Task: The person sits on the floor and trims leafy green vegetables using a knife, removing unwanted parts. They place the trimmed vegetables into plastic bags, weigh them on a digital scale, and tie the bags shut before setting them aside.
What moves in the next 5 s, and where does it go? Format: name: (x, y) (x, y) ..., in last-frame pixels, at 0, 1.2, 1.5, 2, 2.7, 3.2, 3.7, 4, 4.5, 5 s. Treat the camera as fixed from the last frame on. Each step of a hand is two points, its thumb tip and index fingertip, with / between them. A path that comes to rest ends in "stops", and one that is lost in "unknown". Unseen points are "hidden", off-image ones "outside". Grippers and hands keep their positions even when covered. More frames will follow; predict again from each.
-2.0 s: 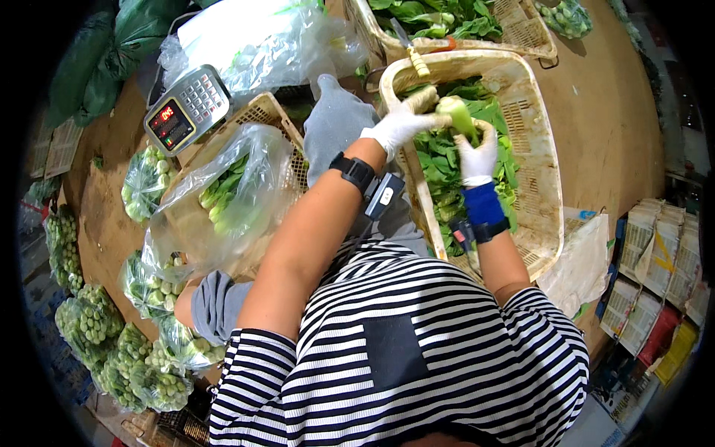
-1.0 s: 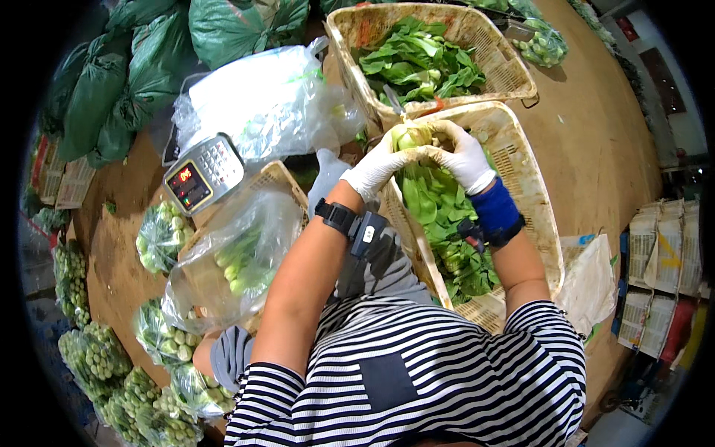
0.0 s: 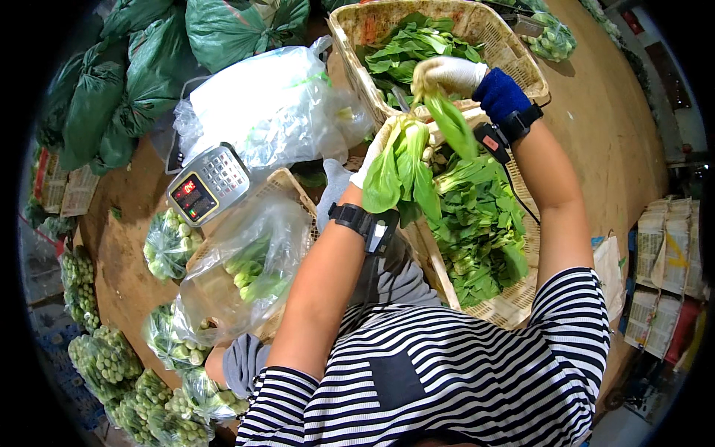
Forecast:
knife with pale yellow handle: (403, 104) (411, 134) (413, 128) (444, 106) (446, 116) (484, 125) (408, 140) (451, 136) (472, 134) (493, 132)
bok choy head: (402, 165) (404, 143) (409, 144) (421, 148) (444, 169) (458, 168) (222, 294) (241, 268) (251, 261) (251, 261)
left hand: (390, 115)/(426, 123) (420, 138)/(407, 118) (417, 142)/(409, 116) (421, 133)/(415, 114) (423, 139)/(431, 139) (467, 182)/(458, 151) (237, 284)/(223, 270) (231, 254)/(239, 259) (213, 266)/(219, 261) (220, 275)/(223, 262)
right hand: (425, 78)/(416, 77) (432, 146)/(427, 128) (434, 138)/(432, 123) (448, 117)/(447, 119) (450, 146)/(438, 138) (462, 164)/(461, 142) (393, 181)/(392, 170) (436, 166)/(434, 163) (489, 178)/(493, 183) (461, 179)/(471, 182)

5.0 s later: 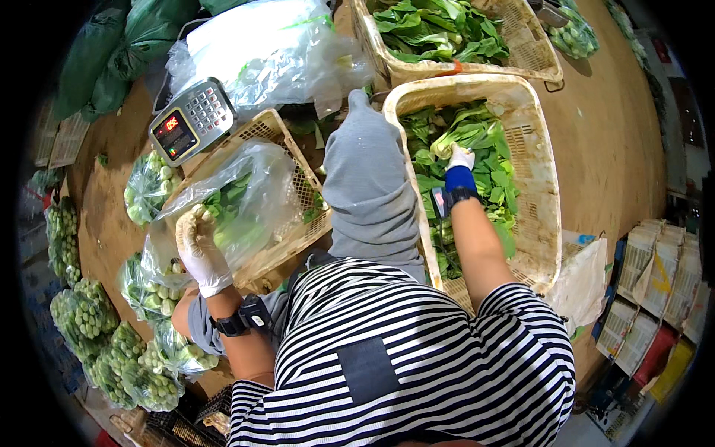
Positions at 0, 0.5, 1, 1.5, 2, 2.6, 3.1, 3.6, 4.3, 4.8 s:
knife with pale yellow handle: (491, 88) (513, 91) (502, 94) hidden hidden (523, 94) (493, 113) (493, 77) (487, 91) (447, 53)
large bok choy head: (463, 134) (468, 76) (445, 66) (451, 46) (457, 30) hidden hidden hidden hidden hidden
bok choy head: hidden hidden hidden (464, 136) (455, 130) (472, 94) (397, 56) (408, 54) (391, 72) (383, 66)
left hand: (188, 219)/(192, 205) (455, 111)/(464, 109) (434, 91)/(448, 87) (384, 67)/(402, 71) (389, 74)/(405, 79) (461, 132)/(459, 120) (416, 83)/(419, 76) (398, 68)/(416, 72) (418, 87)/(424, 84) (386, 63)/(419, 72)
right hand: (453, 142)/(464, 147) (486, 107)/(480, 111) (464, 102)/(464, 100) (521, 25)/(514, 35) (450, 135)/(464, 141) (491, 105)/(493, 107) (458, 110)/(457, 114) (459, 82)/(453, 84) (450, 95)/(459, 97) (426, 73)/(436, 51)

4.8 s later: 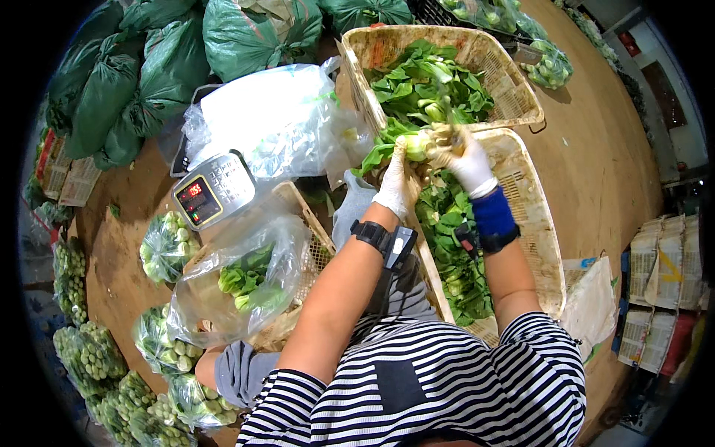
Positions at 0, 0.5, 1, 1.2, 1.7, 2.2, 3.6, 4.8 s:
knife with pale yellow handle: (450, 125) (459, 163) (429, 168) (432, 165) (475, 148) (444, 142) hidden (506, 228)
bok choy head: (400, 145) (428, 167) (423, 167) (425, 168) (428, 172) (356, 232) (299, 316) (247, 265)
left hand: (399, 138)/(426, 143) (449, 179)/(431, 141) (442, 173)/(431, 156) (441, 175)/(430, 158) (422, 150)/(422, 140) (309, 190)/(358, 176) (257, 276)/(312, 244) (227, 270)/(220, 267)
right hand: (434, 146)/(440, 124) (440, 174)/(448, 150) (452, 178)/(450, 163) (456, 173)/(452, 161) (469, 164)/(468, 163) (441, 150)/(434, 153) (462, 84)/(458, 88) (490, 244)/(493, 246)

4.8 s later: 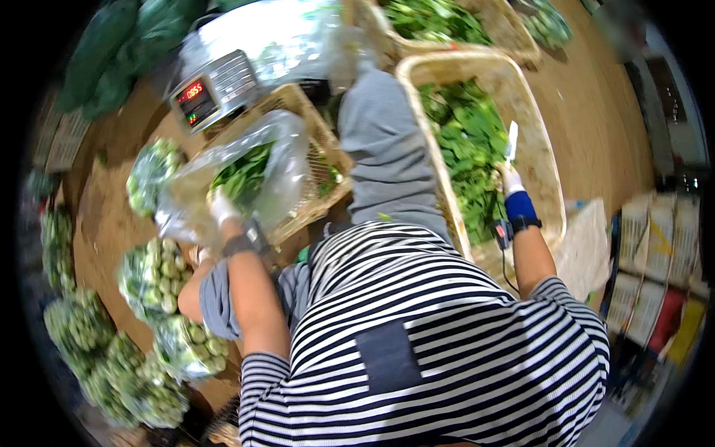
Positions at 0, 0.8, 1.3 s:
knife with pale yellow handle: (511, 149) (494, 170) hidden
left hand: (221, 184)/(213, 184) (206, 193)/(211, 183) (225, 150)/(234, 139)
right hand: (495, 163)/(498, 166) (469, 164)/(471, 172) (470, 158)/(473, 170)

